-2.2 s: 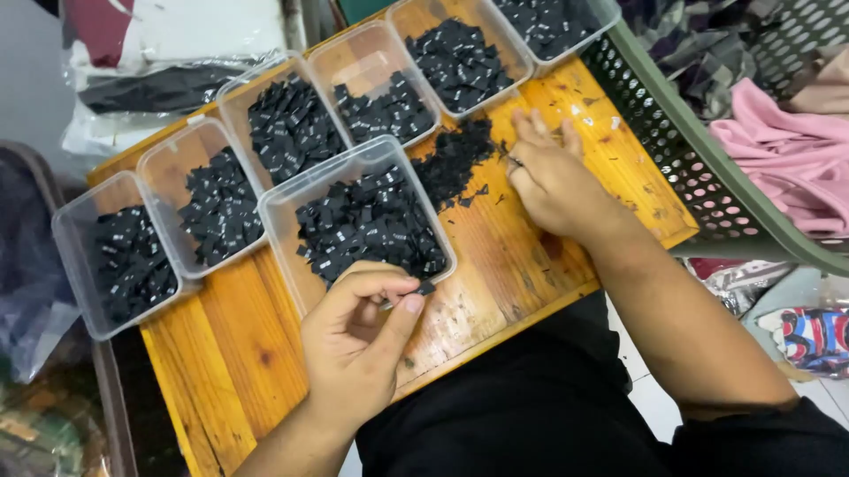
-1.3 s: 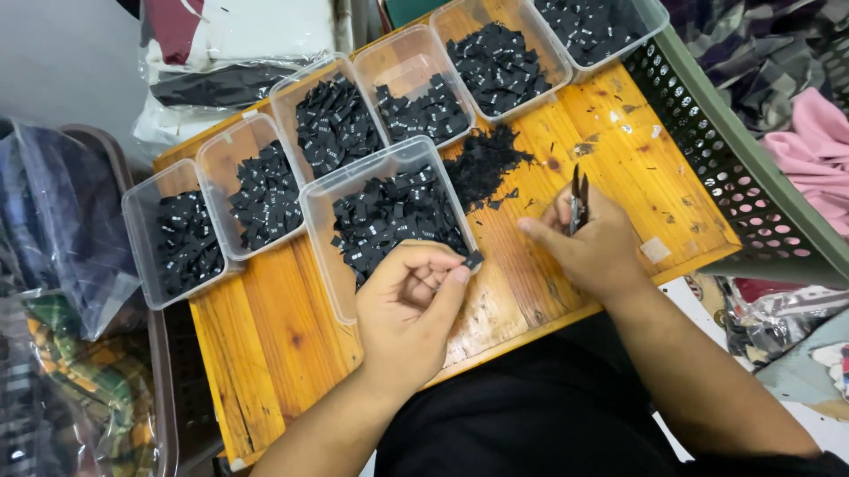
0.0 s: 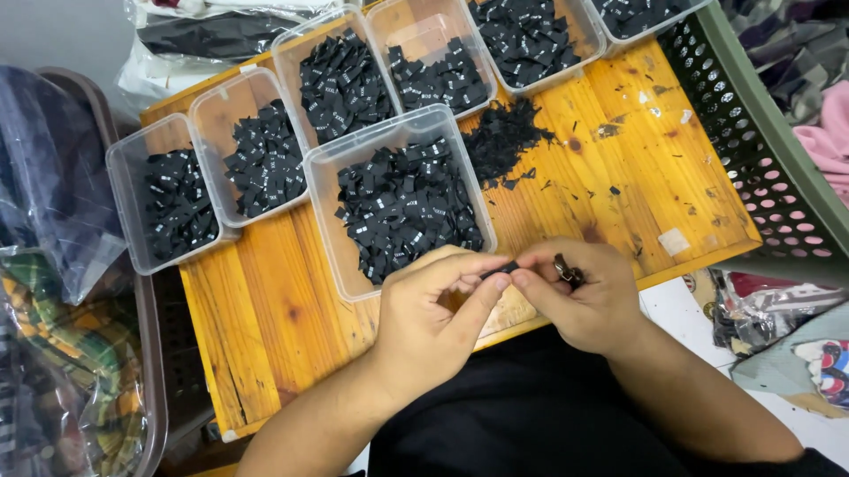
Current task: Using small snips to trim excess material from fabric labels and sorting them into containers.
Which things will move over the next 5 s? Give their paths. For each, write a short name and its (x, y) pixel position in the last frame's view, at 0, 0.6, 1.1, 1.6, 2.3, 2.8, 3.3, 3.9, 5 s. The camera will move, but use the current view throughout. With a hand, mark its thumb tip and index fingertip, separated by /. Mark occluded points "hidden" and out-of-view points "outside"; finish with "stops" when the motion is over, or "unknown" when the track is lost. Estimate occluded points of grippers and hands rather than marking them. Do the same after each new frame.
small black thread snips: (568, 272) (534, 266) (524, 275) (514, 270) (519, 272) (530, 266) (528, 263) (576, 222) (573, 225)
black fabric size label: (501, 270) (496, 252) (497, 257) (496, 259) (505, 264) (518, 255) (515, 252) hidden hidden
left hand: (502, 275)/(507, 259) (485, 264)/(494, 246) (489, 267)/(491, 250) (493, 269)/(490, 255) (505, 272)/(504, 262) (514, 266)/(514, 253) (514, 260)/(511, 248) (432, 250)/(422, 216) (444, 225)/(420, 220)
right hand: (515, 274)/(516, 263) (550, 277)/(517, 297) (537, 281)/(513, 308) (528, 278)/(514, 310) (530, 274)/(524, 311) (539, 271)/(538, 311) (537, 265)/(535, 307) (580, 206)/(555, 229) (586, 210)/(548, 232)

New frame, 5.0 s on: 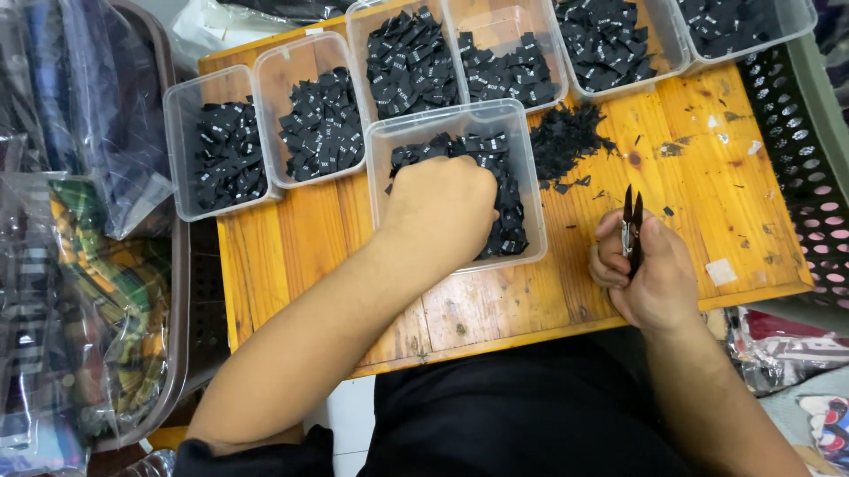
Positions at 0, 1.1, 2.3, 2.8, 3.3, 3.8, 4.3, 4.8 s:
small black thread snips: (630, 233) (628, 232) (576, 271) (573, 271) (576, 275) (583, 276) (594, 267) (622, 230)
black fabric size label: hidden (536, 235) (548, 249) (552, 253) (562, 260) (573, 262) (573, 256) (564, 253)
left hand: (492, 215)/(468, 206) (543, 250)/(530, 237) (545, 254)/(547, 246) (550, 259)/(552, 253) (557, 264)/(561, 263) (570, 267)/(570, 267) (571, 261)/(572, 253) (558, 262)/(557, 246)
right hand: (648, 220)/(601, 236) (641, 221)/(597, 235) (574, 285)/(559, 280) (571, 282)/(556, 280) (577, 286)/(562, 288) (587, 288)/(574, 296) (603, 275)/(580, 294) (631, 236)/(595, 243)

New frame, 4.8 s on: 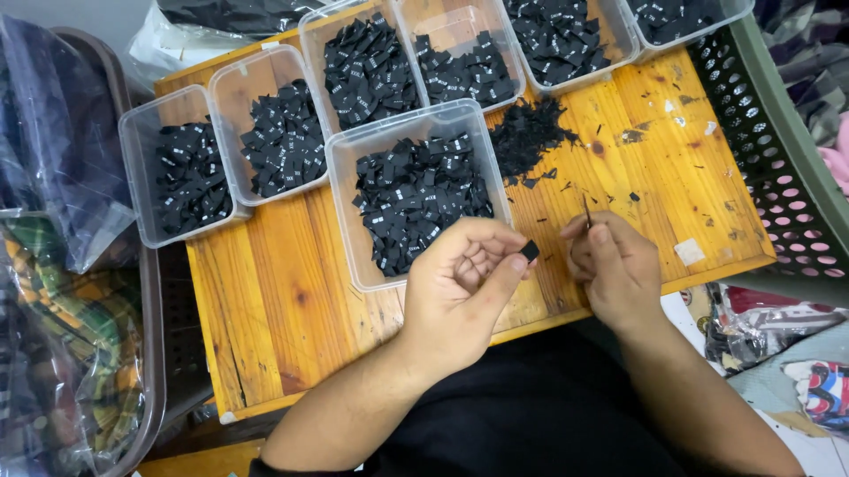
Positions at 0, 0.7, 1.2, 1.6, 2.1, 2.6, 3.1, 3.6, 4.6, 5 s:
small black thread snips: (589, 221) (602, 261) (591, 272) (601, 264) (559, 273) (552, 277) stops
black fabric size label: (529, 250) (560, 244) (541, 279) (540, 264) (528, 260) (531, 267) stops
left hand: (525, 260)/(522, 244) (520, 276)/(558, 252) (546, 286)/(563, 258) (538, 273)/(533, 266) (525, 263)/(519, 237) (529, 273)/(526, 243) (530, 274)/(528, 247) (528, 273)/(526, 238) (531, 273)/(528, 228) (531, 275)/(527, 227)
right hand: (597, 227)/(566, 237) (573, 281)/(564, 268) (554, 288)/(567, 294) (571, 276)/(561, 261) (569, 277)/(550, 293) (559, 281)/(544, 295) (559, 282)/(545, 297) (558, 281)/(551, 302) (560, 276)/(546, 302) (559, 271)/(553, 302)

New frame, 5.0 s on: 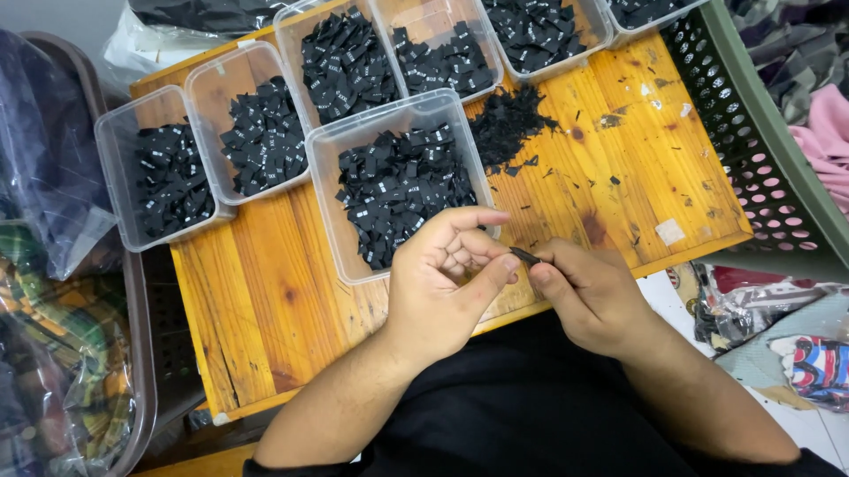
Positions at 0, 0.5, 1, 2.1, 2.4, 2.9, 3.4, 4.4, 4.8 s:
small black thread snips: (531, 260) (583, 204) (586, 197) (584, 204) (588, 208) (586, 206) (591, 207) (551, 263) (536, 268)
black fabric size label: (513, 252) (505, 242) (302, 209) hidden hidden hidden hidden hidden hidden
black fabric size label: hidden hidden hidden hidden hidden hidden (414, 226) (499, 258) (471, 266)
left hand: (512, 260)/(506, 212) (501, 254)/(501, 226) (299, 218)/(278, 205) (373, 207)/(394, 196) (393, 197)/(407, 206) (392, 199)/(388, 215) (432, 241)/(412, 217) (486, 279)/(488, 253) (474, 273)/(465, 267)
right hand: (540, 255)/(535, 287) (591, 200)/(562, 216) (592, 187)/(570, 205) (595, 195)/(570, 215) (598, 201)/(573, 219) (597, 199)/(568, 216) (602, 197)/(572, 214) (511, 271)/(517, 278) (545, 275)/(513, 282)

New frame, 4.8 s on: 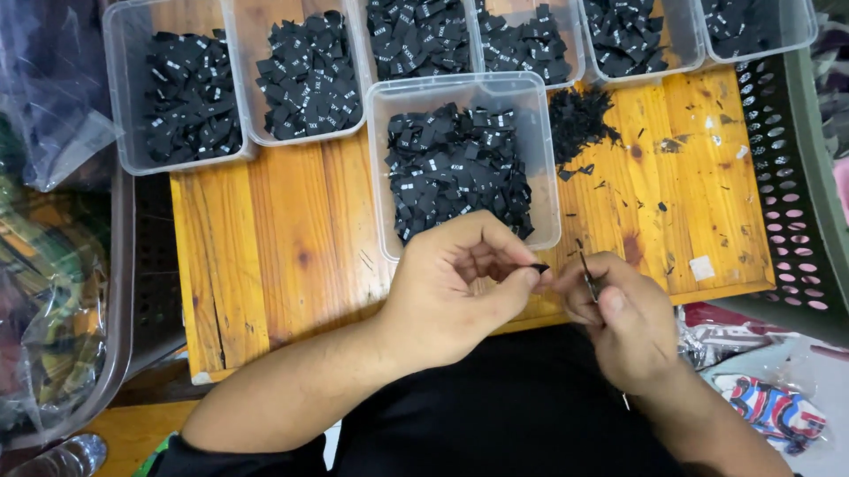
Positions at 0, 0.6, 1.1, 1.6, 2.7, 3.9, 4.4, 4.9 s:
small black thread snips: (589, 280) (573, 284) (566, 278) (564, 277) (567, 276) (581, 277) (605, 281) (629, 284)
black fabric size label: (539, 268) (549, 258) (550, 261) (551, 259) (553, 261) (555, 259) (556, 264) (579, 278)
left hand: (538, 275)/(533, 268) (544, 266)/(550, 256) (545, 269)/(550, 259) (545, 268)/(549, 259) (548, 271)/(552, 264) (551, 273)/(559, 251) (531, 282)/(579, 237) (540, 300)/(598, 250)
right hand: (605, 290)/(554, 288) (577, 299)/(560, 302) (567, 293)/(553, 291) (569, 296)/(552, 286) (572, 290)/(554, 288) (589, 289)/(561, 289) (613, 298)/(609, 275) (582, 293)/(572, 287)

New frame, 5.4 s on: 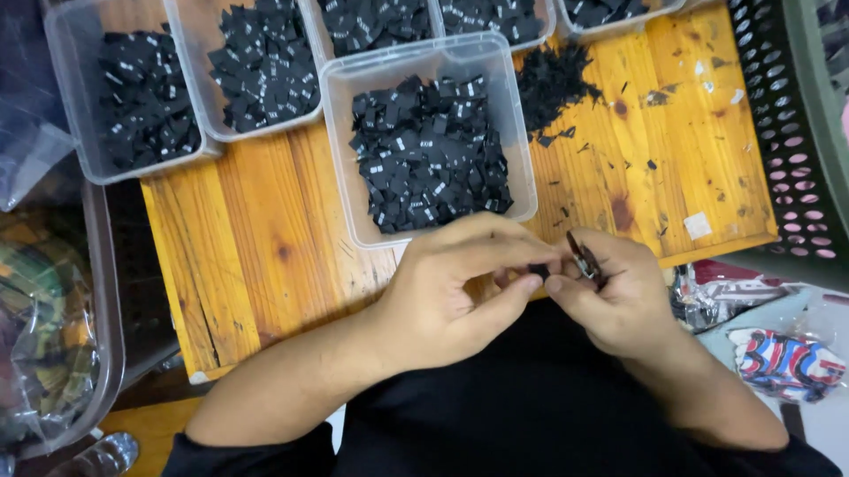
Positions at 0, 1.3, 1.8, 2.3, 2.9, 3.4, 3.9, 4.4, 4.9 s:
small black thread snips: (585, 262) (557, 273) (554, 270) (555, 268) (560, 269) (559, 269) (567, 264) (619, 174) (609, 169)
black fabric size label: (539, 270) (521, 255) (517, 251) (519, 249) (524, 252) (523, 251) (528, 249) (521, 250) (514, 235)
left hand: (538, 276)/(559, 254) (522, 266)/(505, 260) (520, 260)/(503, 257) (523, 258)/(508, 254) (522, 261)/(497, 226) (524, 258)/(492, 216) (525, 257)/(495, 214) (511, 255)/(518, 245) (499, 254)/(515, 219)
right hand: (550, 275)/(562, 289) (552, 291)/(553, 258) (548, 284)/(551, 253) (551, 280)/(554, 255) (551, 281)/(557, 253) (549, 281)/(554, 251) (567, 275)/(566, 255) (626, 186)/(625, 184) (616, 180)/(609, 180)

